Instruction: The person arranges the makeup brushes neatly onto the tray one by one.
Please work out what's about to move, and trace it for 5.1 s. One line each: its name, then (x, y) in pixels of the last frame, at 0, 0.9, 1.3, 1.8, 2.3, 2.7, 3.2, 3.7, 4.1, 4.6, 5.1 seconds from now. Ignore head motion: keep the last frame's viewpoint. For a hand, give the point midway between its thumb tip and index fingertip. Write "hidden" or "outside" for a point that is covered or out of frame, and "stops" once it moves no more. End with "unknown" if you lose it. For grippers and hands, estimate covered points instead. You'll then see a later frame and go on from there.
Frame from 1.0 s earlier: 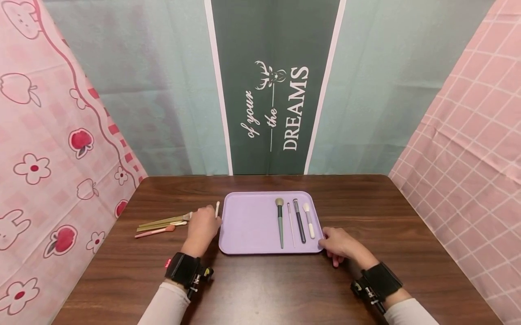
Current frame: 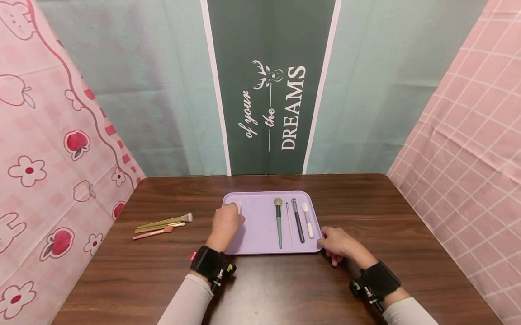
small white makeup brush: (240, 212) (259, 212) (265, 213) (269, 214) (270, 215) (271, 220) stops
left hand: (241, 219) (262, 222) (267, 223) (272, 224) (273, 224) (274, 223) (270, 218) (258, 216) (239, 220) (216, 225) (193, 230)

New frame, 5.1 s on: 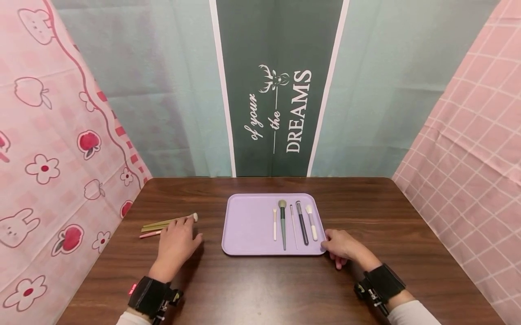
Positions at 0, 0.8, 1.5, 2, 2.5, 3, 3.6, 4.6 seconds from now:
coral pink makeup brush: (154, 234) (154, 234) (154, 234) (166, 231) (166, 234) (166, 235) (169, 229) (191, 226)
left hand: (199, 229) (177, 235) (169, 237) (164, 238) (163, 238) (165, 238) (166, 235) (191, 236)

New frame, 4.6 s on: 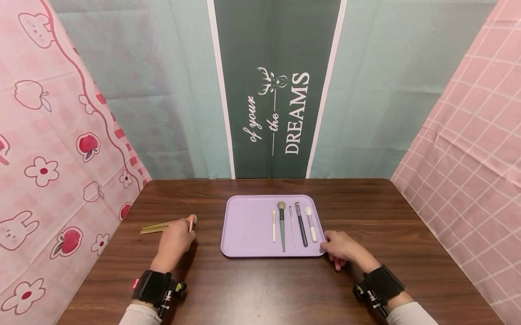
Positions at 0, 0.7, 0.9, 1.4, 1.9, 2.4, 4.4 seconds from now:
coral pink makeup brush: (190, 227) (211, 223) (215, 222) (226, 220) (237, 219) (247, 217) (265, 217)
left hand: (190, 237) (212, 232) (217, 229) (229, 224) (239, 223) (249, 223) (269, 226)

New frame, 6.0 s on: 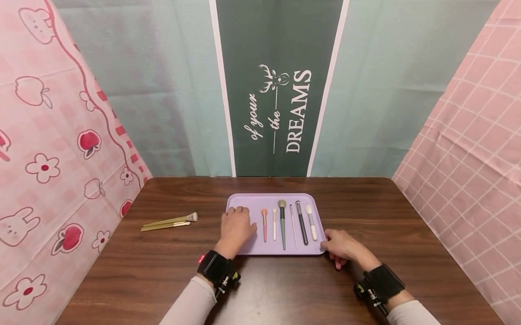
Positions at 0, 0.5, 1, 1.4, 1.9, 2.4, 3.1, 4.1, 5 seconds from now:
left hand: (255, 221) (234, 222) (212, 225) (193, 228) (177, 231) (169, 232) (165, 234) (166, 236) (173, 236)

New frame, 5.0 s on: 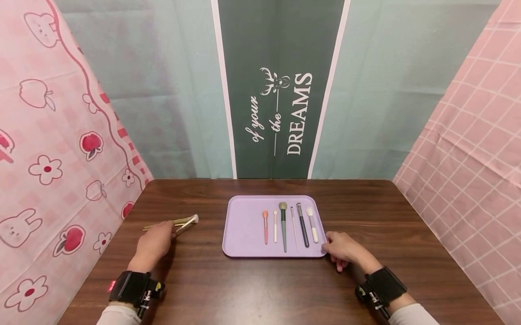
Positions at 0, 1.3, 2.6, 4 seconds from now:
gold makeup brush with small pale tip: (177, 232) (217, 221) (240, 217) (255, 218)
left hand: (174, 238) (217, 229) (240, 225) (256, 226)

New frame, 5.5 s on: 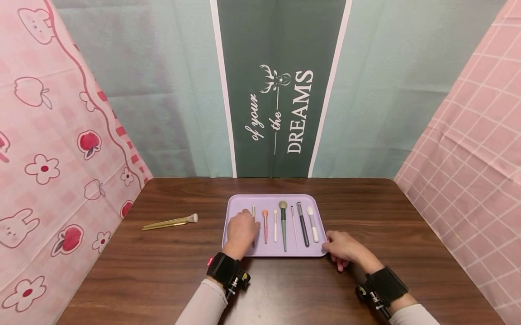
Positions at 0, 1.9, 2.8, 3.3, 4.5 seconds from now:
left hand: (258, 225) (185, 233) (172, 233) stops

